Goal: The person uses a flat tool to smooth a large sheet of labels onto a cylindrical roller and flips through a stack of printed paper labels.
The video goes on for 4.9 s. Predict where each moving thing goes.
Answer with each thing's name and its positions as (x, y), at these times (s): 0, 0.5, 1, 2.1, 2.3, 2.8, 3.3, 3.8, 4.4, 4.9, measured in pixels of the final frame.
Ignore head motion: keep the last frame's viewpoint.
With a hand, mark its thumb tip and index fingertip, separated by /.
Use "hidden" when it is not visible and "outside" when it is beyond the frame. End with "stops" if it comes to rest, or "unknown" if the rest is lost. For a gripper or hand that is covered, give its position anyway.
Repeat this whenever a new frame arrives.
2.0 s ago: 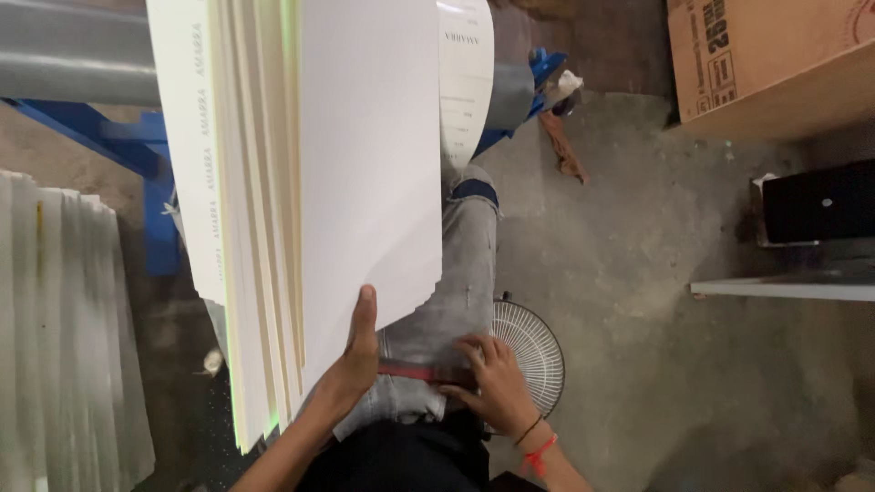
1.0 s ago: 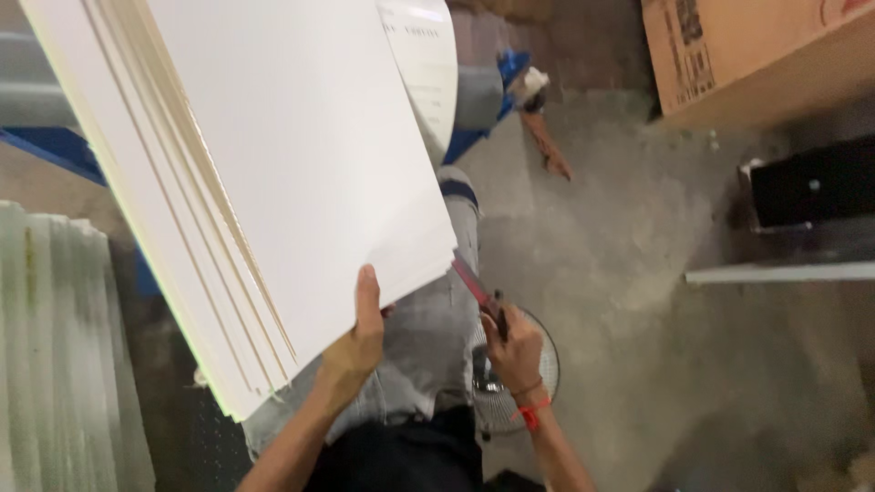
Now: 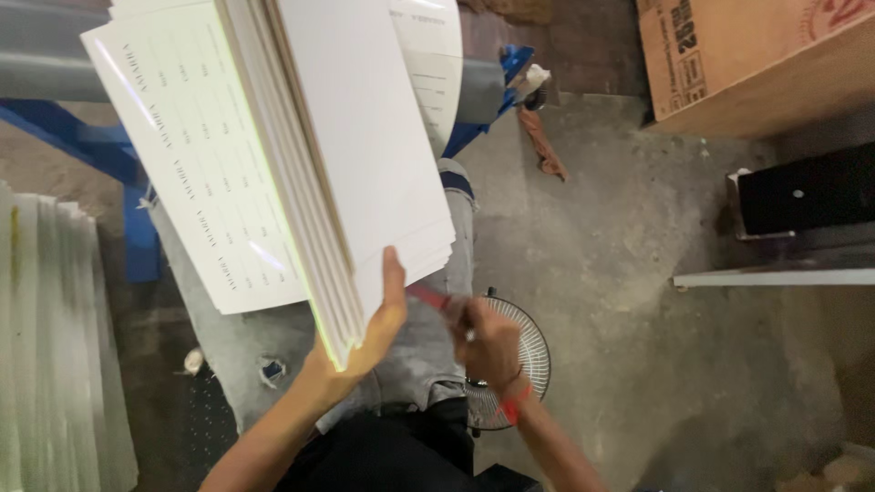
stack of printed label sheets: (342, 157) (272, 156) (219, 151) (204, 146) (280, 203) (306, 148) (381, 173) (502, 127) (286, 201) (435, 133)
flat red blade tool with wooden handle: (444, 305) (459, 301) (453, 166) (453, 126) (577, 20) (384, 402) (400, 361) stops
left hand: (394, 275)/(391, 250) (365, 258)/(374, 270) (319, 265)/(337, 267) (286, 267)/(276, 253) (284, 286)/(266, 268) (319, 259)/(316, 248) (415, 334)/(417, 304) (139, 177)/(147, 182) (211, 196)/(188, 169) (328, 256)/(281, 187)
right hand: (464, 313)/(466, 305) (486, 309)/(493, 296) (444, 178)/(459, 174) (456, 134)/(479, 137) (570, 38)/(576, 67) (425, 406)/(421, 379) (476, 242)/(459, 226) (324, 342)/(338, 281) (377, 208)/(381, 194) (498, 263)/(510, 243)

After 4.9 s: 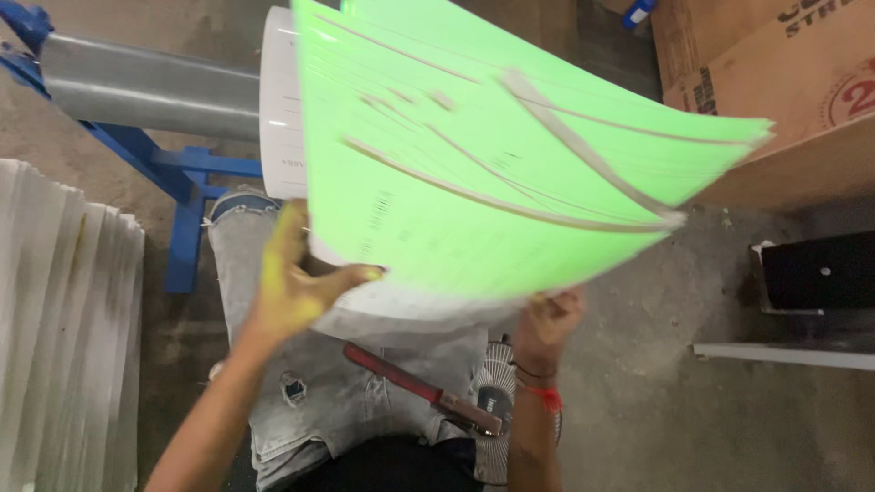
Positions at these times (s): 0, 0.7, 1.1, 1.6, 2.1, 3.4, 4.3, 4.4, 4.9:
stack of printed label sheets: (479, 171) (519, 305) (527, 293) (517, 279) (506, 276) (540, 290) (569, 292) (558, 293) (532, 281)
left hand: (379, 274)/(344, 210) (457, 276)/(444, 221) (421, 212)/(446, 229) (448, 268)/(439, 163) (454, 293)/(438, 203) (449, 310)/(456, 232) (459, 308)/(454, 246) (458, 311)/(450, 248) (470, 309)/(446, 223)
right hand: (527, 294)/(539, 275) (690, 375)/(638, 291) (698, 317)/(687, 296) (637, 336)/(637, 339) (606, 327)/(605, 277) (561, 341)/(587, 312) (661, 308)/(749, 253) (641, 301)/(698, 239) (602, 355)/(602, 313)

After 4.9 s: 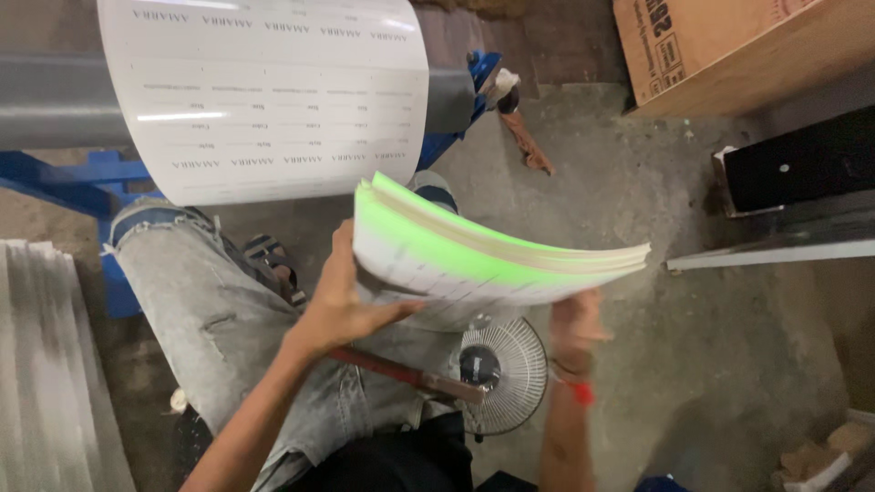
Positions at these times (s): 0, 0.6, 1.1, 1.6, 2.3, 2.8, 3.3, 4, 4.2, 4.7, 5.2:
stack of printed label sheets: (485, 257) (509, 262) (491, 242) (503, 278) (465, 216) (346, 236) (356, 264) (308, 193) (321, 125) (331, 80) (375, 99)
left hand: (417, 304)/(372, 213) (432, 287)/(399, 219) (420, 277)/(388, 213) (416, 287)/(405, 238) (356, 295)/(352, 245) (253, 342)/(225, 276) (274, 322)/(254, 295) (372, 216)/(374, 205) (356, 179)/(350, 167) (328, 164)/(280, 131) (441, 137)/(364, 35)
right hand: (570, 321)/(567, 274) (555, 303)/(566, 288) (491, 292)/(523, 253) (534, 310)/(566, 266) (550, 278)/(570, 260) (455, 289)/(459, 253) (436, 287)/(449, 278) (303, 270)/(251, 258) (312, 198)/(307, 137) (417, 73)/(413, 23) (380, 160)/(365, 145)

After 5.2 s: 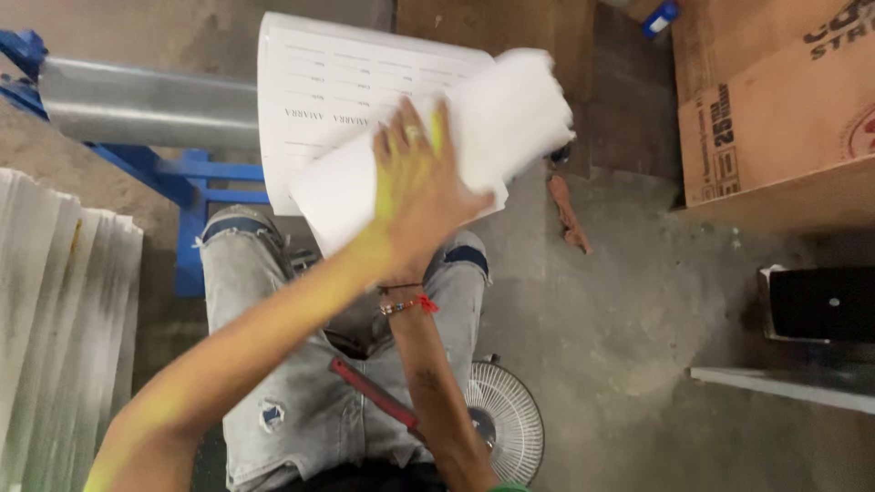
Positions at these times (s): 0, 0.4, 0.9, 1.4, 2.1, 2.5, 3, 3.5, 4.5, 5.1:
stack of printed label sheets: (431, 157) (413, 178) (380, 274) (392, 327) hidden hidden outside hidden hidden hidden
roll of printed label sheets: (362, 102) (362, 102) (362, 102) (362, 102) (362, 102) (362, 102) (362, 102) (362, 102) (324, 196) (328, 213)
left hand: (484, 202)/(433, 108) (424, 83)/(377, 77) (269, 310)/(273, 293) (250, 415)/(251, 378) unknown
right hand: (424, 209)/(412, 192) (435, 228)/(422, 207) (472, 325)/(465, 308) (437, 331)/(423, 304) outside (225, 339)/(218, 342) (257, 375)/(253, 376) (431, 229)/(439, 223) (423, 229)/(427, 233) (436, 231)/(439, 240)

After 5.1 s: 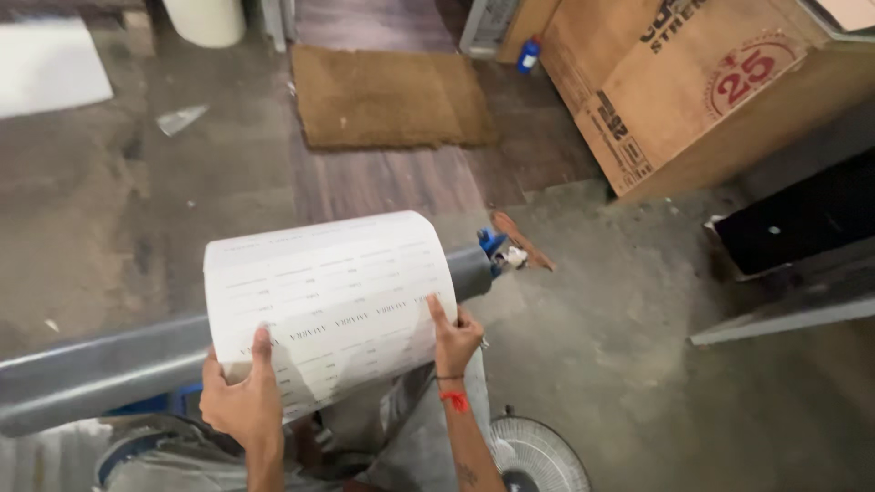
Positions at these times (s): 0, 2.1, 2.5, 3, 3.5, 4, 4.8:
flat red blade tool with wooden handle: hidden (432, 411) (435, 371) (453, 361) (425, 429) (432, 439) (401, 417)
roll of printed label sheets: (328, 312) hidden (354, 291) (319, 325) (308, 330) (316, 341) (321, 330)
right hand: (432, 296)/(436, 302) (450, 437)/(439, 442) (434, 366)/(415, 380) (454, 318)/(432, 329) (428, 389)/(403, 406) (438, 401)/(417, 417) (402, 388)/(387, 410)

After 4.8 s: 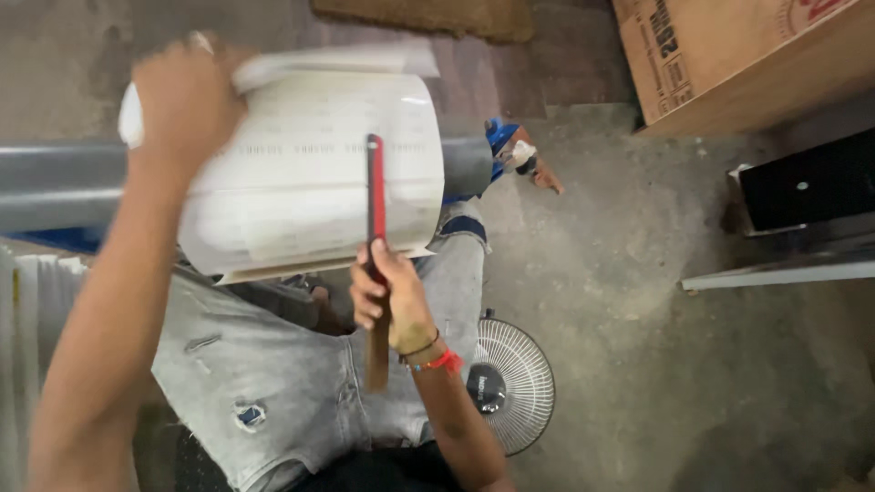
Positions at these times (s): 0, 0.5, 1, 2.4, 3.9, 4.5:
flat red blade tool with wooden handle: (376, 260) (406, 257) (361, 294) (382, 234) (417, 247) (362, 291)
left hand: (246, 87)/(255, 56) (262, 119)/(261, 75) (288, 191)/(280, 136) (297, 143)/(283, 106) (248, 140)/(261, 104) (274, 209)/(270, 143)
right hand: (383, 248)/(365, 268) (418, 238)/(402, 253) (353, 248)/(343, 273) (381, 206)/(374, 226) (430, 224)/(414, 239) (358, 247)/(350, 274)

